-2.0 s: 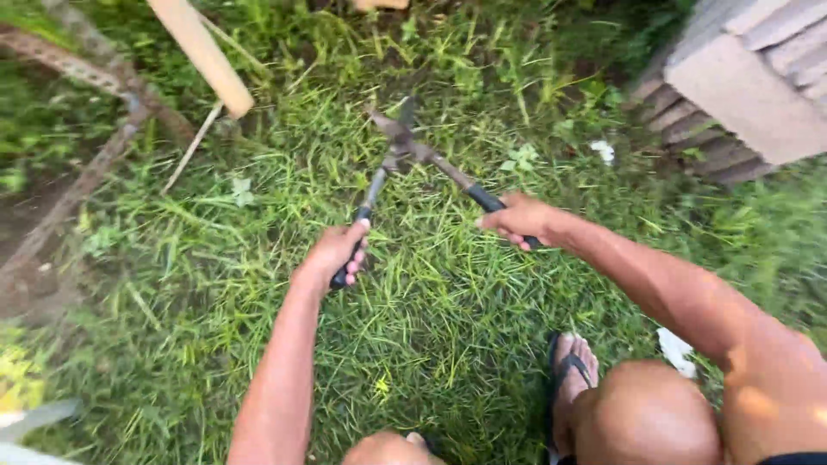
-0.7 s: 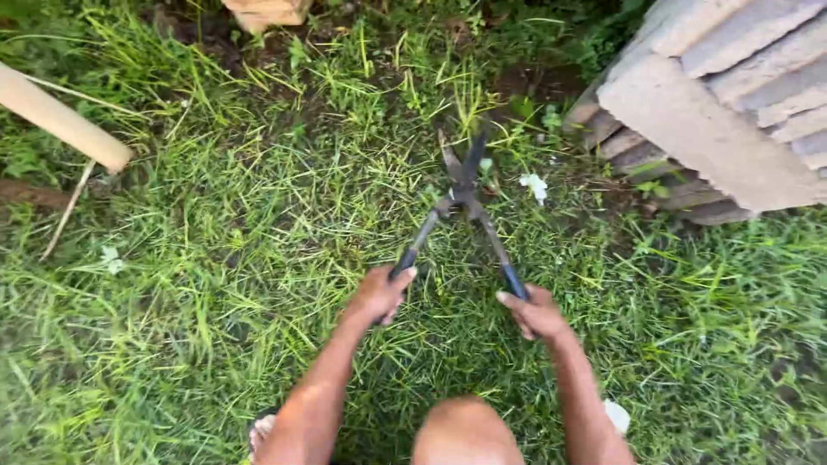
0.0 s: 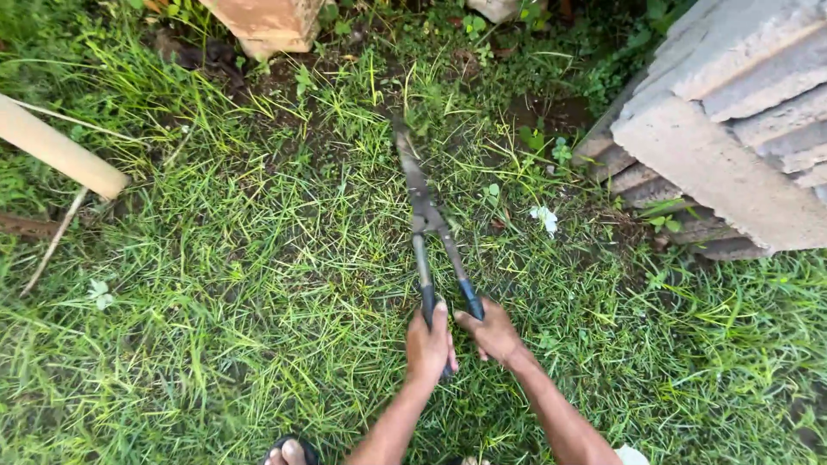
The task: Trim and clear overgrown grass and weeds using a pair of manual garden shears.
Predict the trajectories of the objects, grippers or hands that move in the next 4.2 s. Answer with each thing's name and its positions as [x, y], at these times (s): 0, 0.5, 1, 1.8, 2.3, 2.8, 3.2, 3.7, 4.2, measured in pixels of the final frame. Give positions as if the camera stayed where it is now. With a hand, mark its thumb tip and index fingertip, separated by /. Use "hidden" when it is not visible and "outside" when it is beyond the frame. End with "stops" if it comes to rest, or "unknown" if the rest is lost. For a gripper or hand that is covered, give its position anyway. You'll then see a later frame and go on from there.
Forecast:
garden shears with dark grips: [425, 214] [435, 188] [403, 187] [376, 184] [383, 170] [370, 155] [360, 191] [337, 169] [322, 197]
left hand: [443, 306]/[442, 320] [460, 279]/[462, 291] [413, 280]/[414, 296] [382, 274]/[381, 285] [400, 252]/[399, 265] [377, 240]/[378, 249] [351, 292]/[349, 301] [327, 266]/[321, 281] [329, 302]/[321, 321]
right hand: [457, 317]/[472, 321] [468, 286]/[481, 291] [445, 291]/[461, 294] [415, 282]/[425, 284] [418, 269]/[428, 270] [412, 246]/[422, 246] [431, 280]/[445, 281] [414, 255]/[420, 253] [395, 281]/[412, 280]

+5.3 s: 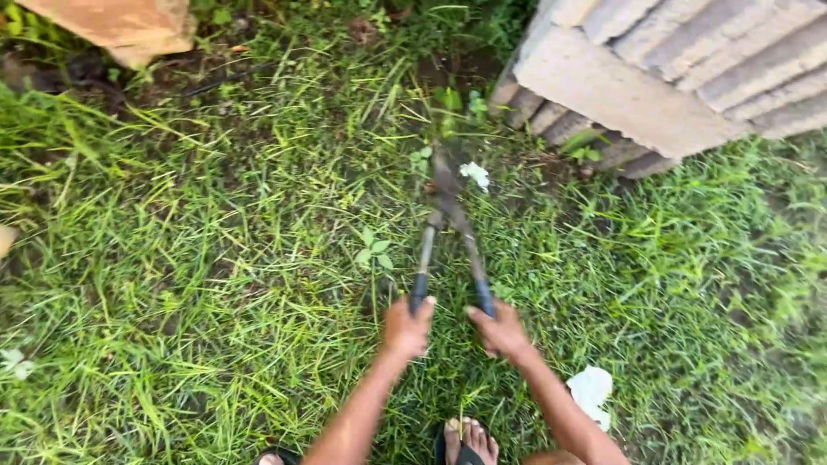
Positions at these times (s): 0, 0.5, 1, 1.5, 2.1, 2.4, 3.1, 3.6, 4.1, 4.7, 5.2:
garden shears with dark grips: [446, 207] [450, 198] [487, 218] [485, 208] [453, 200] [443, 169] [358, 148] [177, 218] [94, 295] [59, 289] [15, 319]
left hand: [434, 300]/[425, 312] [455, 287]/[445, 296] [450, 310]/[437, 316] [465, 306]/[455, 316] [415, 280]/[404, 290] [420, 246]/[410, 263] [344, 248]/[330, 274] [154, 349]/[134, 387] [69, 430]/[61, 460] [67, 421]/[76, 434] [62, 445]/[71, 453]
right hand: [468, 310]/[479, 319] [473, 294]/[488, 299] [515, 326]/[530, 333] [499, 314]/[510, 321] [478, 296]/[491, 301] [451, 271]/[465, 281] [412, 262]/[427, 263] [335, 278]/[355, 272] [270, 313]/[288, 302] [212, 342]/[222, 327] [178, 355]/[193, 343]

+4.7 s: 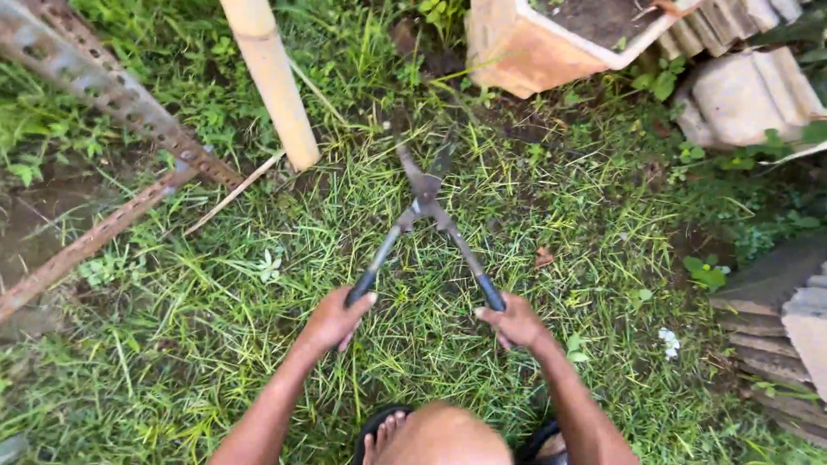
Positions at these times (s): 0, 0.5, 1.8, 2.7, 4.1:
garden shears with dark grips: [425, 203] [379, 198] [384, 198] [380, 175] [405, 155]
left hand: [374, 298]/[362, 308] [349, 308]/[341, 315] [365, 301]/[357, 314] [351, 282]/[345, 291] [413, 260]/[415, 270]
right hand: [476, 317]/[489, 311] [443, 304]/[457, 303] [447, 293]/[460, 295] [439, 275]/[451, 278] [441, 262]/[451, 263]

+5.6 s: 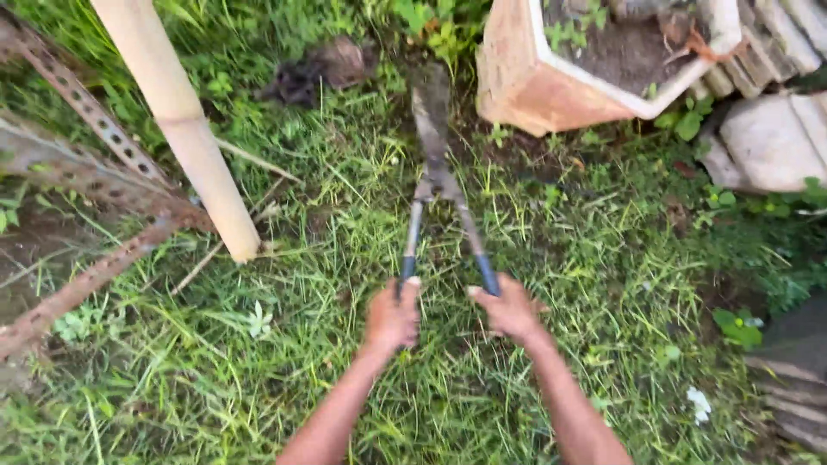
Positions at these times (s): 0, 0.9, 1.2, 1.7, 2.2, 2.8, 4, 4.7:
garden shears with dark grips: [437, 178] [403, 140] [397, 126] [310, 133] [388, 131] [330, 195] [300, 182] [325, 161]
left hand: [415, 281]/[412, 291] [395, 247]/[396, 259] [351, 236]/[345, 258] [283, 263]/[274, 273] [377, 242]/[367, 252] [359, 302]/[351, 312] [334, 306]/[326, 318] [358, 247]/[360, 268]
right hand: [471, 291]/[486, 294] [464, 244]/[483, 246] [486, 227]/[506, 226] [419, 229]/[434, 222] [470, 233]/[481, 231] [440, 266]/[453, 259] [418, 240]/[430, 233] [414, 235]/[420, 227]

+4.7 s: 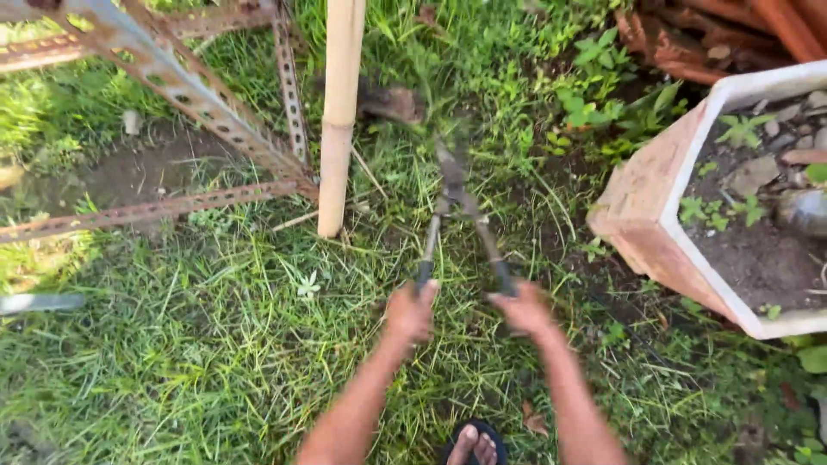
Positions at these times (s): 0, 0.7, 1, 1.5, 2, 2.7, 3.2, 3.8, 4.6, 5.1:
garden shears with dark grips: [454, 192] [384, 155] [407, 120] [386, 99] [356, 102] [349, 98] [404, 145] [439, 152] [420, 132] [409, 88]
left hand: [436, 282]/[426, 298] [415, 240]/[418, 255] [395, 207]/[389, 226] [385, 170]/[385, 190] [361, 185]/[364, 201] [380, 190]/[384, 203] [387, 249]/[386, 256] [391, 236]/[386, 250] [408, 223]/[408, 235] [428, 184]/[432, 194]
right hand: [489, 299]/[498, 294] [443, 250]/[452, 249] [459, 217]/[469, 216] [432, 188]/[441, 189] [414, 196]/[422, 195] [408, 190]/[415, 180] [446, 254]/[455, 253] [492, 254]/[506, 259] [463, 233]/[475, 232] [451, 198]/[463, 196]

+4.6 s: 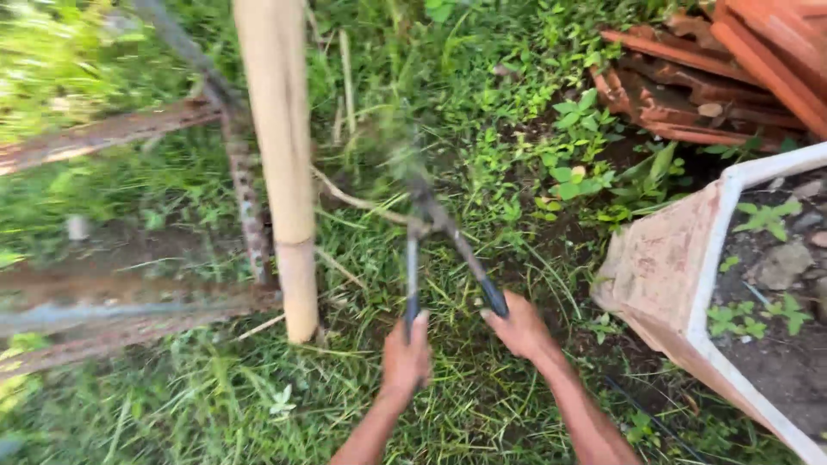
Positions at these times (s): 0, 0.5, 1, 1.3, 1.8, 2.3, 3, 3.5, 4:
garden shears with dark grips: [425, 211] [410, 172] [441, 172] [510, 234] [550, 305] [652, 304] [598, 256] [579, 229] [601, 267]
left hand: [424, 315]/[426, 326] [442, 277]/[448, 284] [461, 283]/[462, 294] [472, 329]/[462, 342] [498, 416]/[485, 423] [581, 386]/[559, 397] [570, 386]/[561, 395] [568, 360]/[556, 373] [536, 381]/[519, 388]
right hand: [485, 313]/[498, 310] [468, 281]/[481, 277] [479, 286]/[491, 285] [529, 355]/[539, 357] [563, 448]/[574, 452] [626, 431]/[637, 440] [607, 396]/[620, 406] [593, 366]/[608, 368] [600, 411]/[614, 413]

